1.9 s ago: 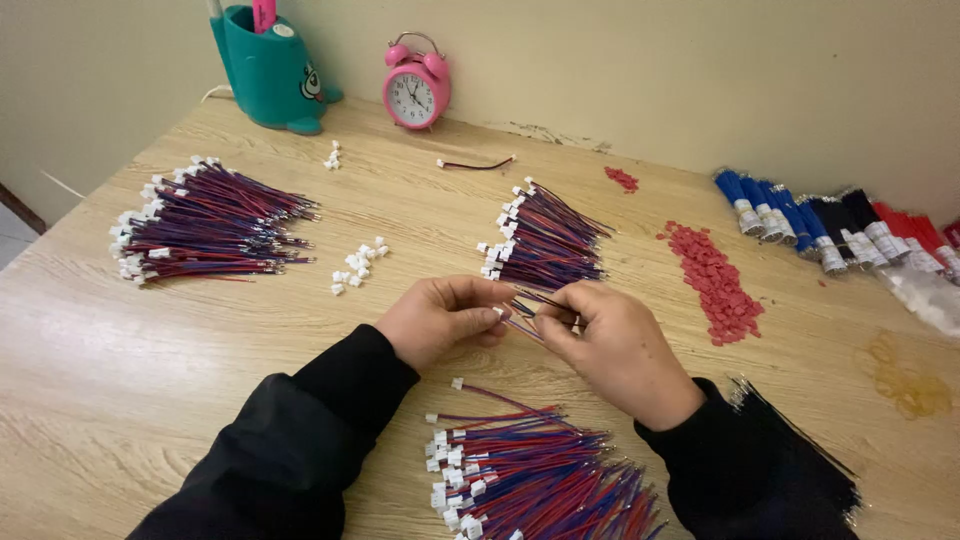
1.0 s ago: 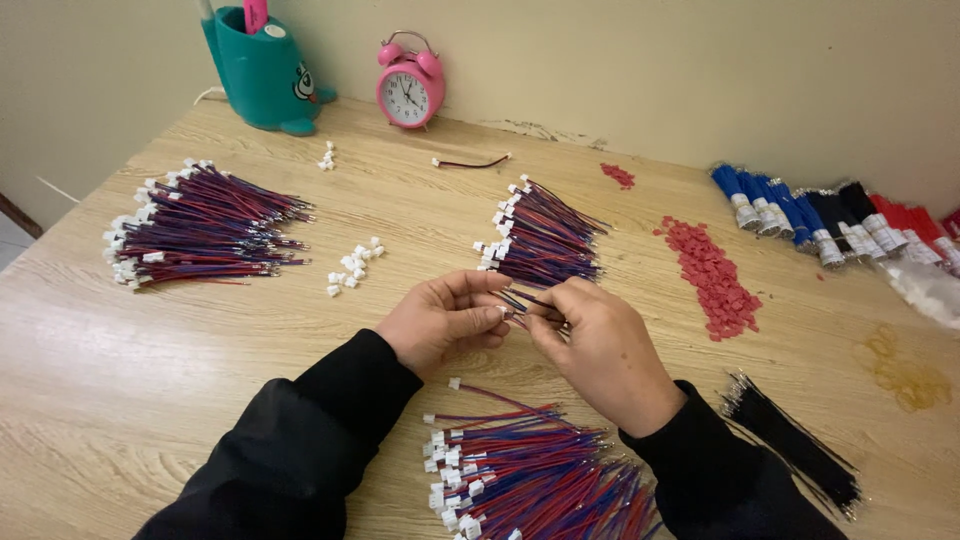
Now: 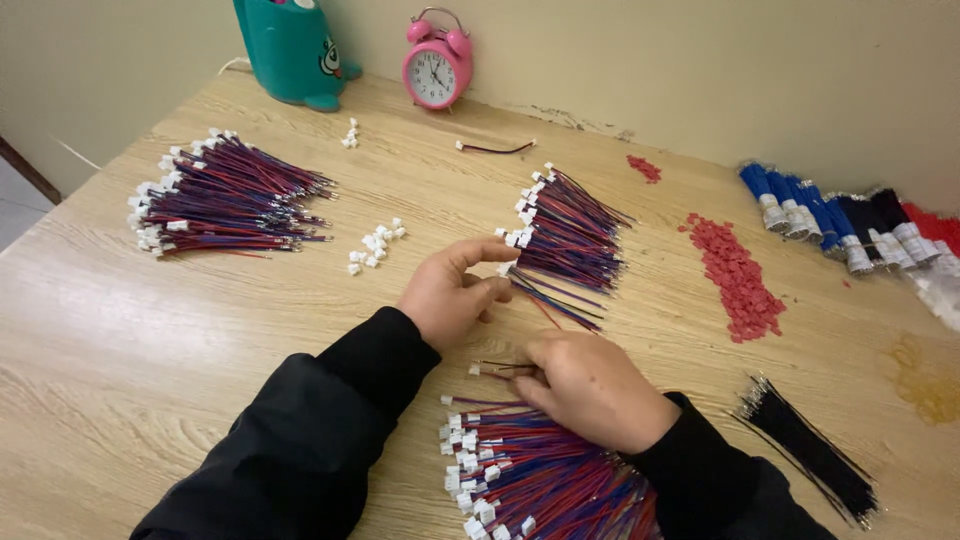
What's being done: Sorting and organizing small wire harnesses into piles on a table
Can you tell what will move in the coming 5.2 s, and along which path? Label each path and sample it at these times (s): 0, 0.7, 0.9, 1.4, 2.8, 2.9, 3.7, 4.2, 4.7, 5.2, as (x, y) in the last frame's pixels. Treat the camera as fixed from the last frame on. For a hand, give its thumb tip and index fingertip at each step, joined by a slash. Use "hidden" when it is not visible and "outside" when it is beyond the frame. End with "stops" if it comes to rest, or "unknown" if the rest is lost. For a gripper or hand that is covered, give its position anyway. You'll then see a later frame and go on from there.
red and blue wire harness with white connector: (518, 381) (547, 318) (551, 319) (550, 303) (556, 311) (556, 312) (559, 315) hidden hidden hidden
red and blue wire harness with white connector: (498, 402) (498, 402) (498, 402) (498, 402) (498, 402) (498, 402) (507, 395) (550, 333) (558, 329) (565, 336)
small bunch of black wires: (519, 366) (558, 299) (558, 299) (567, 288) (562, 295) (561, 295) (515, 391) (561, 328) (553, 297) (553, 303)
left hand: (508, 284)/(516, 259) (521, 299)/(528, 296) (532, 310)/(531, 300) (525, 301)/(530, 285) (528, 303)/(535, 291) (529, 304)/(537, 293) (516, 295)/(528, 281) (518, 309)/(527, 303) (513, 296)/(517, 290) (513, 291)/(523, 286)
right hand: (517, 383)/(530, 378) (563, 303)/(553, 302) (559, 304)/(550, 308) (564, 301)/(560, 298) (553, 309)/(557, 309) (552, 307)/(556, 307) (505, 403)/(523, 398) (559, 345)/(564, 346) (559, 295)/(541, 303) (557, 302)/(547, 304)

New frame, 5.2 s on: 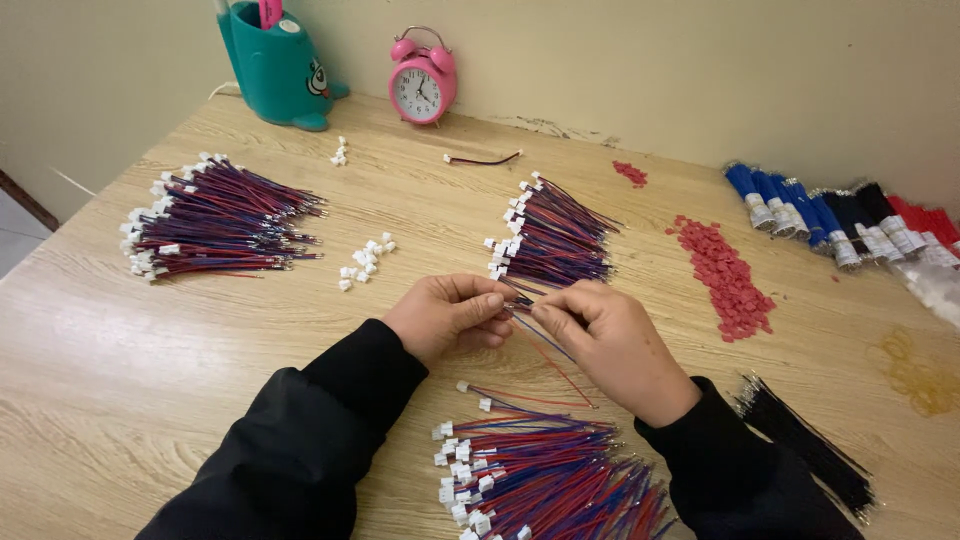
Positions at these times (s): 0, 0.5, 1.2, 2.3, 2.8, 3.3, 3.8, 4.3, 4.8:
red and blue wire harness with white connector: (547, 343) (547, 341) (548, 327) (552, 320) (542, 370) (534, 416) (534, 416) (534, 416) hidden
small bunch of black wires: hidden hidden hidden hidden hidden hidden (773, 420) (710, 396) (532, 323)
left hand: (501, 300)/(511, 294) (502, 299)/(512, 296) (508, 305)/(517, 297) (516, 293)/(519, 284) (517, 311)/(534, 288) (497, 326)/(508, 306) (426, 350)/(436, 333) (354, 354)/(365, 339) (481, 290)/(520, 292)
right hand: (542, 309)/(532, 312) (538, 318)/(535, 324) (541, 321)/(539, 330) (536, 311)/(536, 297) (585, 423)/(582, 416) (794, 454)/(823, 415) (778, 426)/(789, 433) (702, 397)/(701, 408) (519, 332)/(510, 323)

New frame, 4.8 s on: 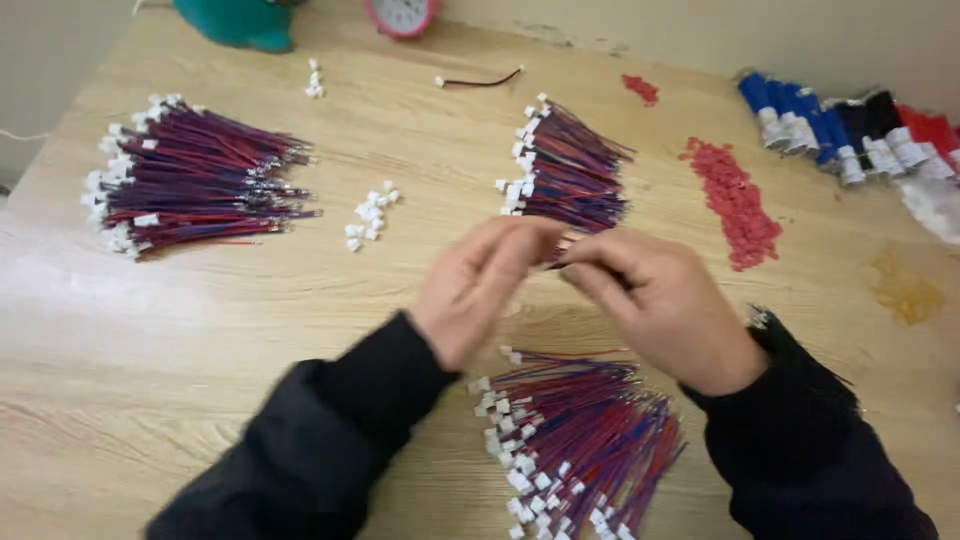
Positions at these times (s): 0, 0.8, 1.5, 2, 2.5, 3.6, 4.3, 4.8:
red and blue wire harness with white connector: hidden (544, 312) (570, 257) (575, 257) (588, 241) (568, 234) stops
small bunch of black wires: (578, 264) (552, 265) (589, 249) (601, 232) (631, 206) (592, 218) stops
left hand: (530, 240)/(563, 232) (495, 316)/(500, 303) (561, 258)/(561, 244) (559, 259)/(560, 246) (537, 234)/(544, 223) stops
right hand: (566, 275)/(553, 266) (547, 268)/(542, 270) (589, 252)/(578, 252) (581, 241)/(576, 235) (608, 220)/(606, 218) (579, 229)/(585, 225) (574, 231)/(573, 229) (575, 233)/(572, 230)

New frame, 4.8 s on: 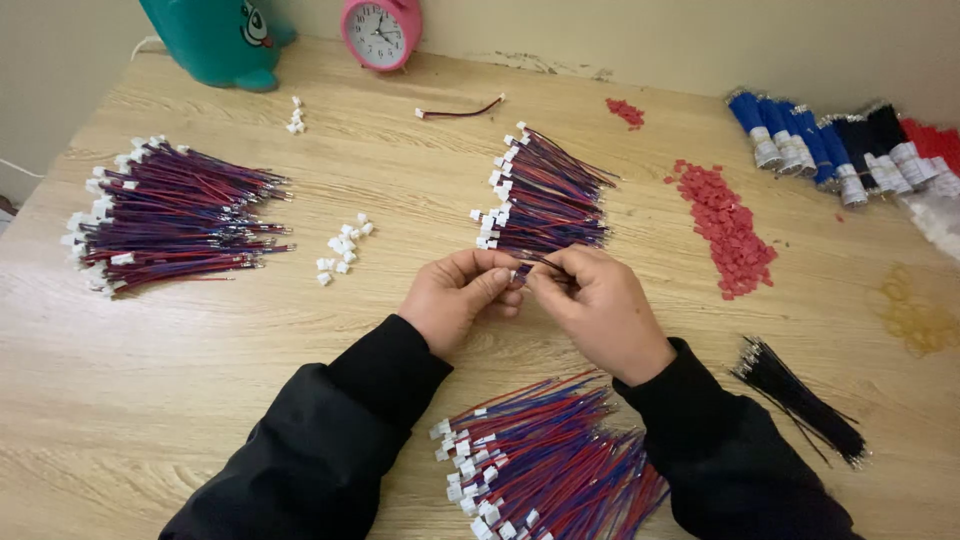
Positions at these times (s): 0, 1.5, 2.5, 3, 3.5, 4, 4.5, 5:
red and blue wire harness with white connector: (535, 279) (535, 299) (535, 299) hidden hidden hidden hidden hidden
red and blue wire harness with white connector: hidden hidden (510, 317) (544, 310) (543, 307) (540, 302) stops
small bunch of black wires: (550, 266) (551, 293) (554, 298) (559, 306) (556, 297) (554, 290) stops
left hand: (507, 271)/(515, 263) (449, 419)/(462, 378) (447, 305)/(449, 296) (525, 306)/(524, 290) (524, 300)/(523, 288) (514, 295)/(515, 282) (503, 289)/(507, 261) (507, 291)/(507, 262)
right hand: (536, 279)/(535, 276) (571, 309)/(570, 296) (574, 308)/(565, 303) (549, 310)/(542, 311) (542, 301)/(538, 300) (547, 297)/(542, 291) (542, 294)/(542, 286) (545, 286)/(543, 285)

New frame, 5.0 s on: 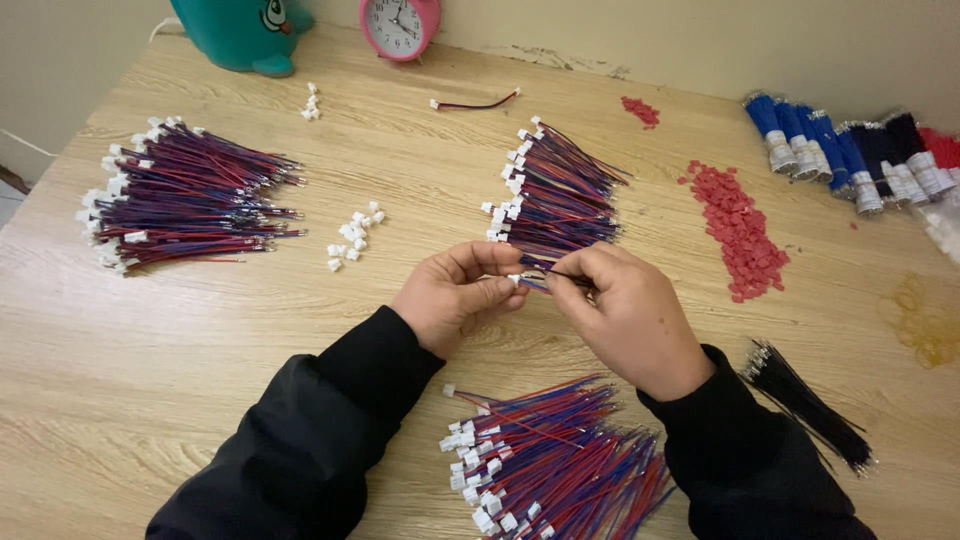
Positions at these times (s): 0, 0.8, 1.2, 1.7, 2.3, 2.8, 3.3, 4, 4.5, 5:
red and blue wire harness with white connector: (546, 289) (546, 292) (546, 291) (545, 294) (550, 292) (562, 300) (562, 300) hidden hidden hidden
red and blue wire harness with white connector: (510, 417) (510, 417) (510, 417) (510, 417) (510, 417) (524, 427) (553, 294) (540, 276) stops
fanned pile of red and blue wire harnesses: (550, 463) (550, 463) (550, 463) (550, 463) (550, 463) (546, 480) (522, 444) (525, 433) stops
left hand: (515, 283)/(516, 255) (516, 287)/(518, 257) (519, 288)/(518, 259) (522, 288)/(521, 262) (506, 295)/(523, 268) (476, 393)/(473, 388) (501, 291)/(503, 283) (508, 264)/(514, 253) stops
right hand: (555, 278)/(553, 278) (556, 281)/(554, 278) (551, 280)/(556, 281) (544, 284)/(549, 287) (590, 304)/(576, 290) outside/(550, 494) (562, 487)/(549, 445) (551, 264)/(539, 254) (540, 263)/(543, 271) (539, 257)/(545, 265)

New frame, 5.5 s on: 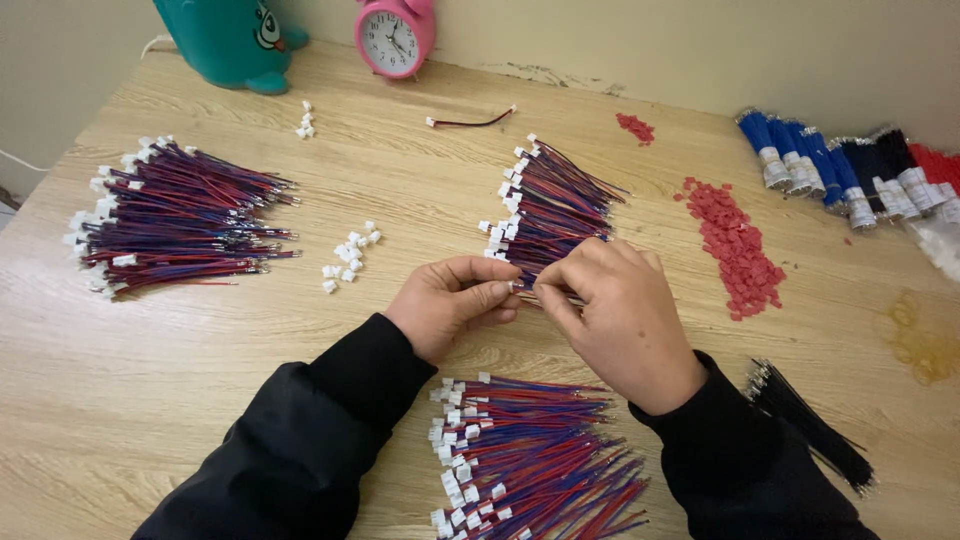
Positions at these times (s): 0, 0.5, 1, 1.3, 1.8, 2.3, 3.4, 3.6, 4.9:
red and blue wire harness with white connector: (540, 301) (540, 302) (542, 302) (568, 326) stops
left hand: (505, 291)/(512, 274) (506, 289)/(514, 275) (514, 280)/(518, 265) (547, 304)/(557, 258) (611, 488)/(628, 496) outside outside/(674, 488) outside/(667, 481) (600, 539)/(605, 409)
right hand: (538, 287)/(545, 297) (537, 282)/(545, 294) (532, 276)/(531, 279) (620, 285)/(579, 256) outside outside outside outside (596, 518)/(599, 420)

